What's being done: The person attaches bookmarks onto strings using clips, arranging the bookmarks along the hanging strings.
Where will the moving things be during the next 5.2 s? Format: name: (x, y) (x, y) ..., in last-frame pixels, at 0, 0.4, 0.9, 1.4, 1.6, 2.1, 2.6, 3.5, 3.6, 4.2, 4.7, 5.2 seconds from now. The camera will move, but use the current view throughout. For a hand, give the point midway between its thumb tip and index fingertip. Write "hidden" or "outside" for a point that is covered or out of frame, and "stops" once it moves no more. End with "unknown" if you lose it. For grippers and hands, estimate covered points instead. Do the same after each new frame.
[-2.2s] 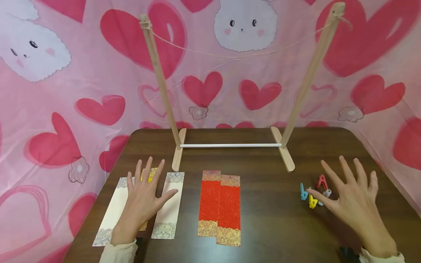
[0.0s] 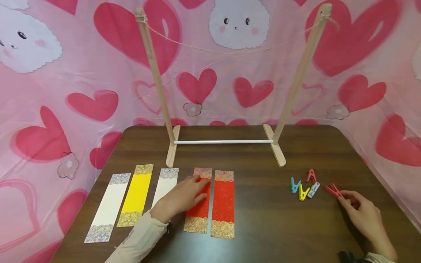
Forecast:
red bookmark: (199, 200) (198, 200) (198, 200) (194, 206) (196, 207) (193, 208) (187, 196) (187, 159) (184, 155) (169, 140) (161, 120) (156, 100)
red clip: (334, 191) (337, 191) (344, 199) (344, 198) (345, 198) (344, 196) (345, 195) (333, 173) (329, 167) (313, 147) (294, 138) (277, 132)
left hand: (208, 191) (208, 194) (198, 194) (198, 203) (196, 206) (191, 209) (190, 193) (184, 160) (180, 156) (164, 142) (153, 122) (150, 99)
right hand: (344, 198) (348, 196) (343, 196) (342, 197) (342, 196) (343, 194) (346, 193) (336, 176) (334, 169) (323, 140) (299, 130) (284, 119)

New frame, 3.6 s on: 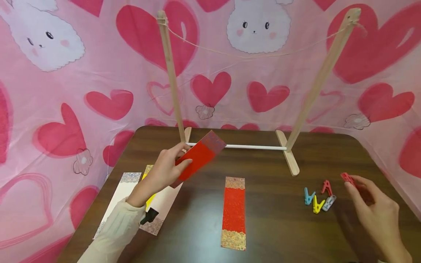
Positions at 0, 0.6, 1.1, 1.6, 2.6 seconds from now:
red bookmark: (196, 158) (182, 143) (175, 123) (172, 102) (164, 76)
red clip: (348, 180) (333, 158) (314, 147) (296, 141) (220, 56)
left hand: (192, 159) (177, 144) (167, 124) (165, 101) (158, 73)
right hand: (353, 182) (345, 151) (319, 139) (304, 127) (223, 40)

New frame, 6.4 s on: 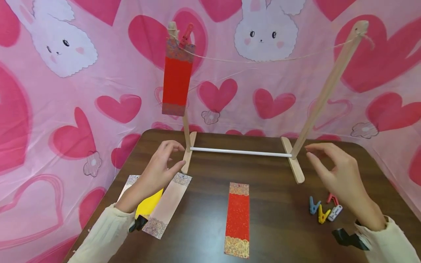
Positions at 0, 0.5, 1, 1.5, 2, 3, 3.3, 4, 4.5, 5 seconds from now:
red bookmark: (238, 217) (238, 217) (238, 217) (238, 217) (239, 217) (244, 222) (244, 218) (241, 194) (240, 184) (249, 190)
gray patterned clip: (335, 213) (335, 213) (335, 213) (335, 213) (335, 213) (335, 213) (335, 213) (336, 211) (335, 204) (343, 205)
left hand: (183, 158) (192, 174) (204, 191) (227, 196) (238, 192) (240, 190) (242, 185) (240, 170) (237, 167) (247, 188)
right hand: (311, 153) (327, 168) (331, 187) (348, 196) (340, 200) (347, 204) (338, 206) (343, 206) (345, 202) (349, 200)

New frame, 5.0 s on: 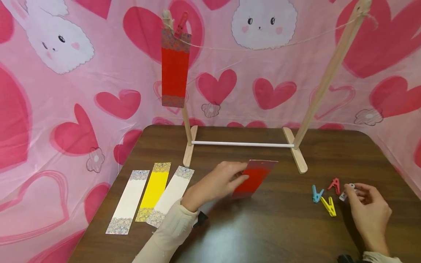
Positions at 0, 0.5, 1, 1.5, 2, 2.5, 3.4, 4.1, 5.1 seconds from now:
red bookmark: (251, 180) (248, 167) (234, 151) (224, 141) (210, 124) (209, 103) (210, 97) (206, 103) (210, 106)
gray patterned clip: (347, 192) (349, 180) (339, 163) (329, 148) (313, 125) (289, 82) (217, 36) (210, 60) (207, 65)
left hand: (249, 179) (244, 166) (230, 149) (219, 139) (205, 121) (203, 99) (204, 91) (200, 99) (203, 102)
right hand: (353, 188) (357, 182) (350, 160) (336, 151) (318, 125) (286, 81) (215, 29) (208, 53) (203, 57)

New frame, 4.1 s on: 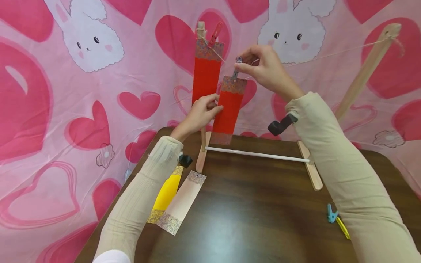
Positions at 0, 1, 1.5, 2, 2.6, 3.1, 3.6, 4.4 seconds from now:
left hand: (223, 106) (226, 109) (219, 126) (208, 146) (198, 172) (196, 183) (192, 186) (188, 197)
right hand: (237, 63) (233, 67) (262, 78) (291, 136) (320, 166) (347, 193) (358, 208) (353, 210)

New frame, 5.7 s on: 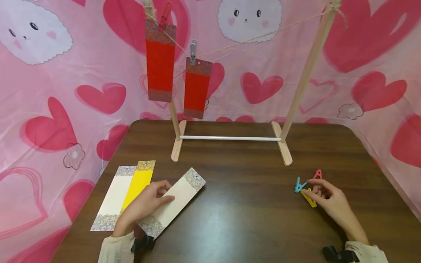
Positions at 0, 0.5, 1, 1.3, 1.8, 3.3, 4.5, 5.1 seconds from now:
white bookmark: (174, 202) (183, 196) (183, 193) (183, 193) (179, 183) (183, 162) (200, 129) (214, 112)
yellow clip: (310, 199) (310, 199) (312, 193) (315, 191) (316, 191) (312, 164) (302, 125) (282, 99)
left hand: (172, 199) (180, 194) (180, 191) (180, 189) (175, 181) (176, 162) (193, 131) (207, 113)
right hand: (309, 188) (305, 190) (313, 187) (317, 188) (318, 188) (313, 157) (307, 125) (286, 102)

